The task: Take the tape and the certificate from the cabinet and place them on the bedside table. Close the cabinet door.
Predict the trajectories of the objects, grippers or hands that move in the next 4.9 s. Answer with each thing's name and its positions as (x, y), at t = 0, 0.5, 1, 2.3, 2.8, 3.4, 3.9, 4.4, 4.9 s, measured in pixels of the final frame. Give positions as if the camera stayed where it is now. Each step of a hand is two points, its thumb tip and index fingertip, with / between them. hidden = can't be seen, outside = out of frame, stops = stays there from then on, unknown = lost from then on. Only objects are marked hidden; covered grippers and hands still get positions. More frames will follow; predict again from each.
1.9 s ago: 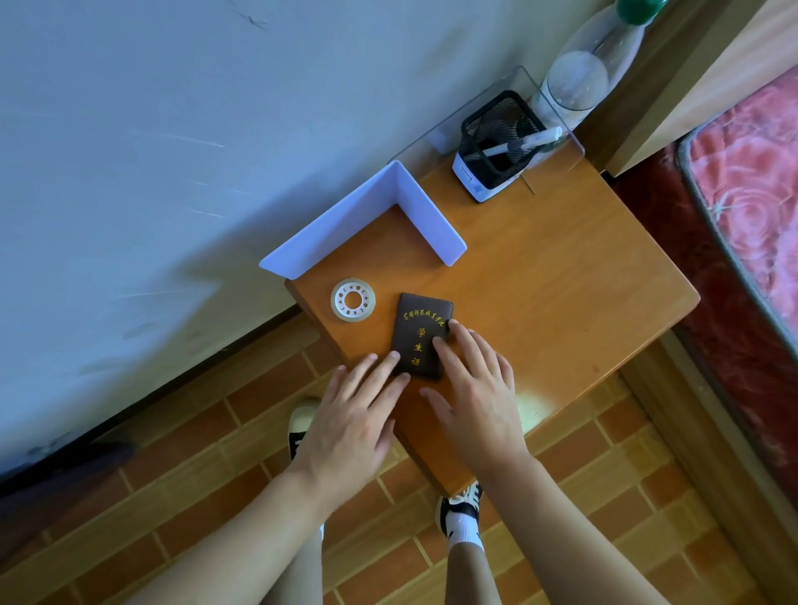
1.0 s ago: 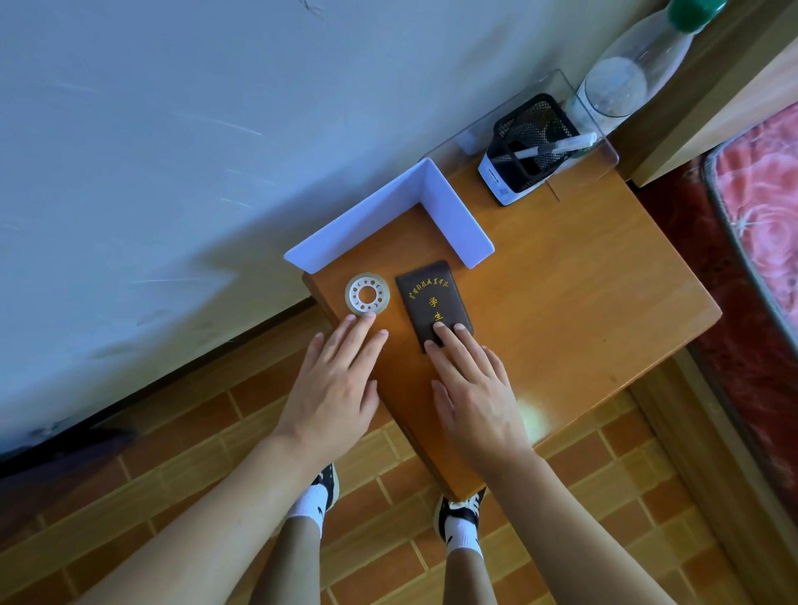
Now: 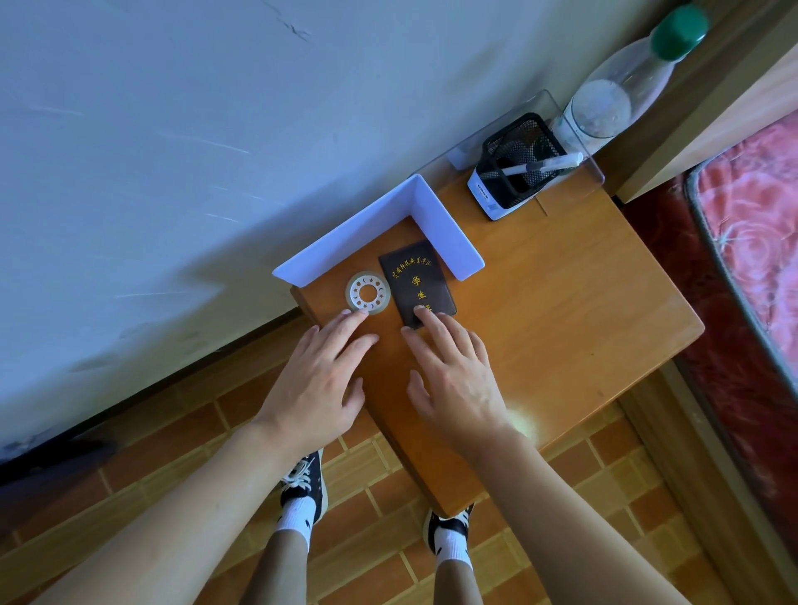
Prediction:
small roll of tape with white core: (368, 293) (367, 288) (363, 282) stops
dark certificate booklet with gold lettering: (418, 284) (414, 272) (410, 262) (411, 261) (411, 261) (411, 261) (411, 261) (411, 261) hidden
left hand: (360, 378)/(374, 336) (361, 369)/(371, 320) (361, 364)/(372, 313) (358, 361)/(362, 308) (373, 393)/(354, 334) outside unknown
right hand: (417, 372)/(410, 331) (420, 366)/(417, 320) (418, 352)/(414, 309) (427, 362)/(422, 314) (453, 386)/(437, 330) (360, 592)/(339, 505) unknown

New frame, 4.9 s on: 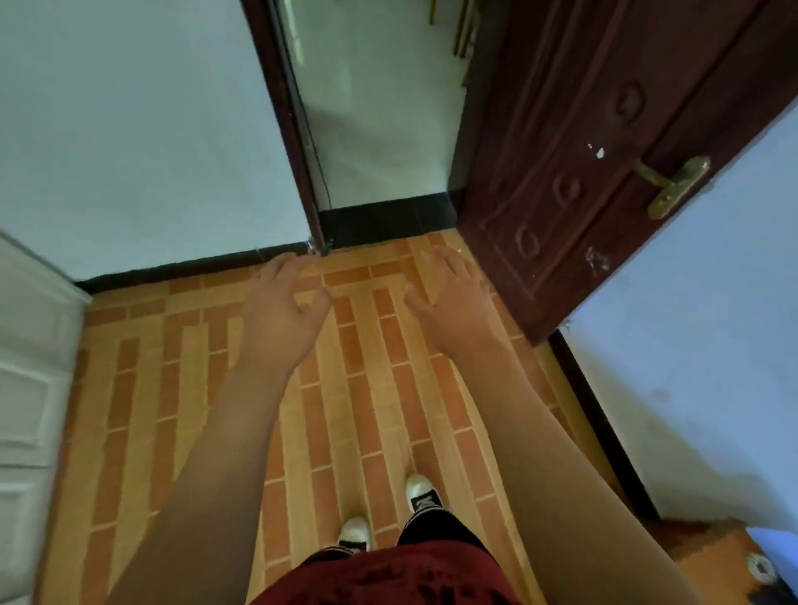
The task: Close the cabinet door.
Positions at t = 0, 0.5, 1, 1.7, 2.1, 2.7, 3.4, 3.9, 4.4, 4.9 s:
left hand: (326, 283)/(313, 256) (123, 380)/(78, 365) outside outside unknown
right hand: (409, 282)/(426, 247) (222, 303)/(215, 256) outside outside outside unknown

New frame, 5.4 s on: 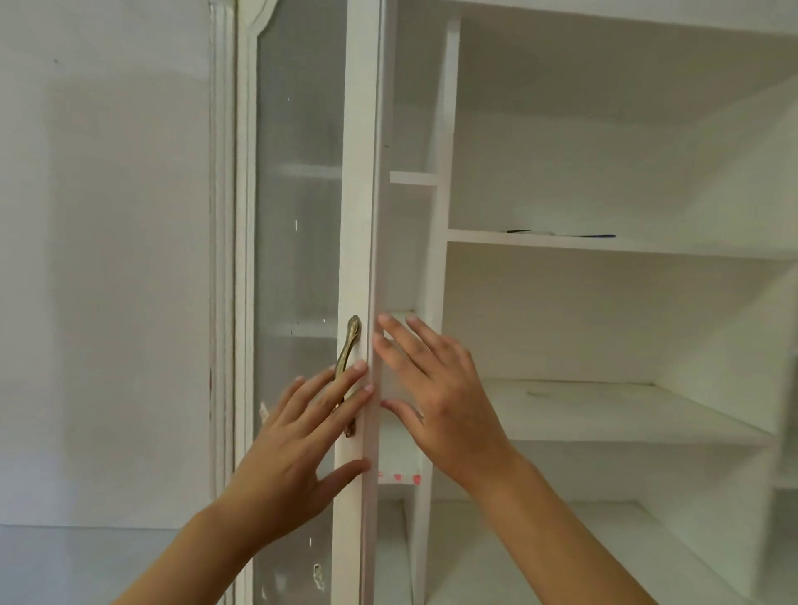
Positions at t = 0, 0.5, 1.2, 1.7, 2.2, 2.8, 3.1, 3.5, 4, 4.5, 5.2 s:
white-framed glass cabinet door: (303, 324) (347, 318) (363, 318) (365, 313) (362, 315) (353, 311) (353, 311) (353, 311) hidden hidden hidden
left hand: (369, 464)/(366, 381) (406, 442)/(407, 370) (426, 412)/(430, 356) (424, 402)/(429, 347) (424, 400)/(429, 347) (435, 396)/(437, 349) (489, 399)/(484, 355) (629, 409)/(619, 360) outside outside outside
right hand: (386, 395)/(383, 329) (426, 385)/(430, 322) (438, 363)/(443, 314) (435, 355)/(440, 311) (437, 354)/(439, 312) (462, 362)/(470, 313) (516, 382)/(528, 332) (691, 398)/(701, 347) outside outside outside

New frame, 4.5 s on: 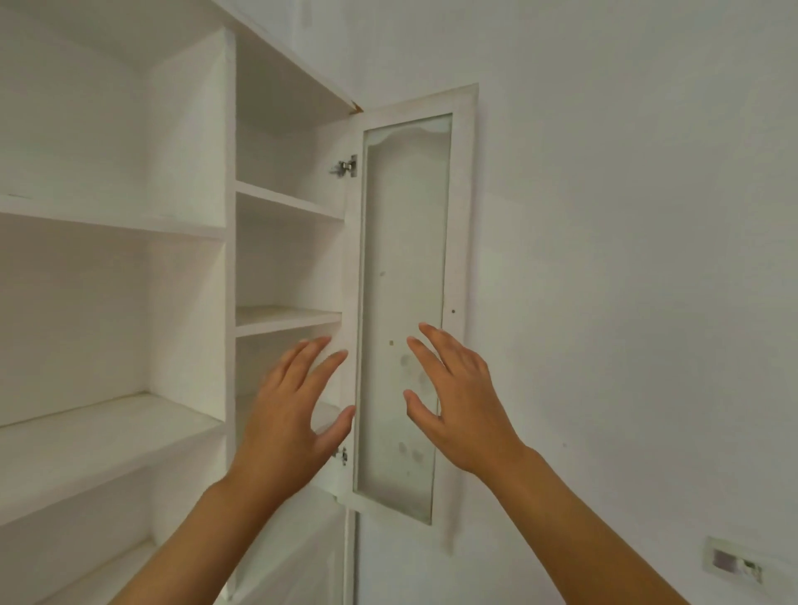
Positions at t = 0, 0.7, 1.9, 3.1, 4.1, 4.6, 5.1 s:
white-framed glass cabinet door: (405, 314) (405, 314) (410, 308) (372, 315) (315, 311) (305, 308) (303, 308)
left hand: (355, 407)/(343, 353) (429, 362)/(425, 327) (470, 361)/(463, 325) (383, 378)/(374, 335) (286, 376)/(269, 334) (262, 373)/(246, 340) (263, 371)/(254, 337)
right hand: (406, 387)/(410, 336) (455, 358)/(464, 328) (464, 351)/(468, 314) (384, 361)/(386, 320) (283, 344)/(285, 311) (261, 342)/(264, 310) (257, 342)/(263, 311)

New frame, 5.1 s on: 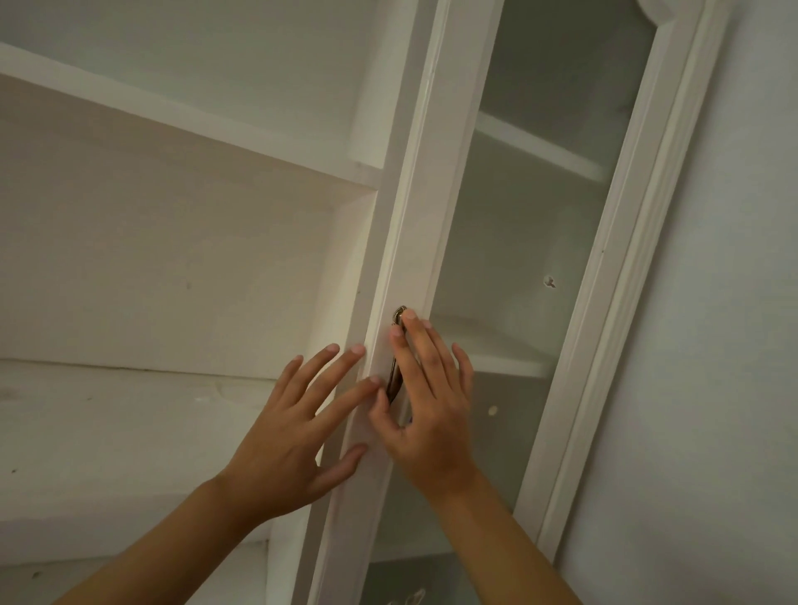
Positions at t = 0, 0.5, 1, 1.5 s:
left hand: (371, 441)/(374, 371) (370, 442)/(374, 372) (367, 439)/(372, 369) (361, 425)/(366, 360)

